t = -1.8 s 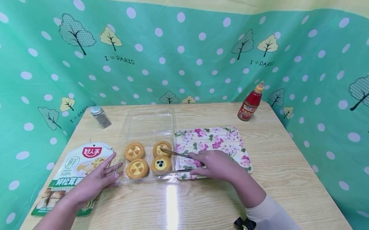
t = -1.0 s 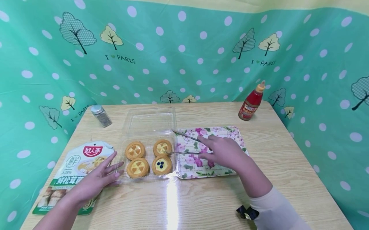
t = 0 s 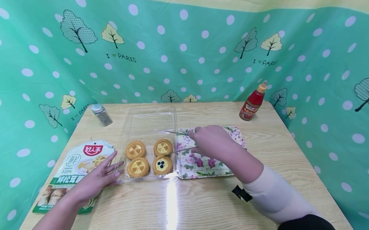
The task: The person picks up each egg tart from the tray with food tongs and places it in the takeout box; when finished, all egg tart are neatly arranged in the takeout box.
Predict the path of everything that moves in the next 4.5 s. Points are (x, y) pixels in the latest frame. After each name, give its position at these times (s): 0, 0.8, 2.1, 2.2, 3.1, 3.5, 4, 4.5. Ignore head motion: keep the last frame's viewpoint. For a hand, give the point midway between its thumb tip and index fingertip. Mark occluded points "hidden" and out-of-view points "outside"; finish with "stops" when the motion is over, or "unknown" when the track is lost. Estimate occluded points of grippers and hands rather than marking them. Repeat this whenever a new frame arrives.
metal food tongs: (184, 141) (180, 141) (176, 160) (176, 160) (184, 139) (173, 139) (163, 139) (160, 139)
right hand: (187, 144) (186, 143) (186, 165) (185, 165) (192, 142) (186, 134) (177, 138) (172, 140)

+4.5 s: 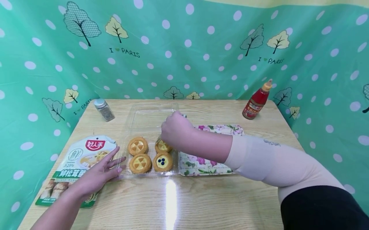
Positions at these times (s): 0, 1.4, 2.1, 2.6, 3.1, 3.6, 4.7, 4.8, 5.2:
metal food tongs: (163, 136) (168, 130) (218, 124) (244, 131) (266, 135) (270, 144) (277, 150) stops
right hand: (175, 137) (181, 130) (213, 130) (242, 136) (269, 141) (270, 151) (226, 118) (214, 116) (181, 122)

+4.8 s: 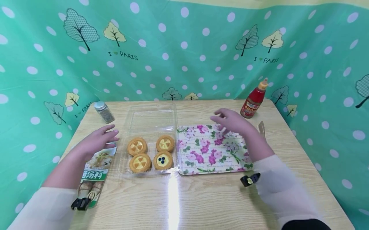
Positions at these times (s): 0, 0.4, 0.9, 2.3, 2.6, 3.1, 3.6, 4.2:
clear plastic takeout box: (151, 146) (151, 146) (151, 145) (147, 147) stops
left hand: (112, 128) (120, 130) (120, 131) (111, 132) (108, 135) (107, 155) (112, 173) (114, 167)
right hand: (211, 116) (179, 122) (173, 125) (174, 126) (177, 124) (176, 143) (176, 161) (175, 159)

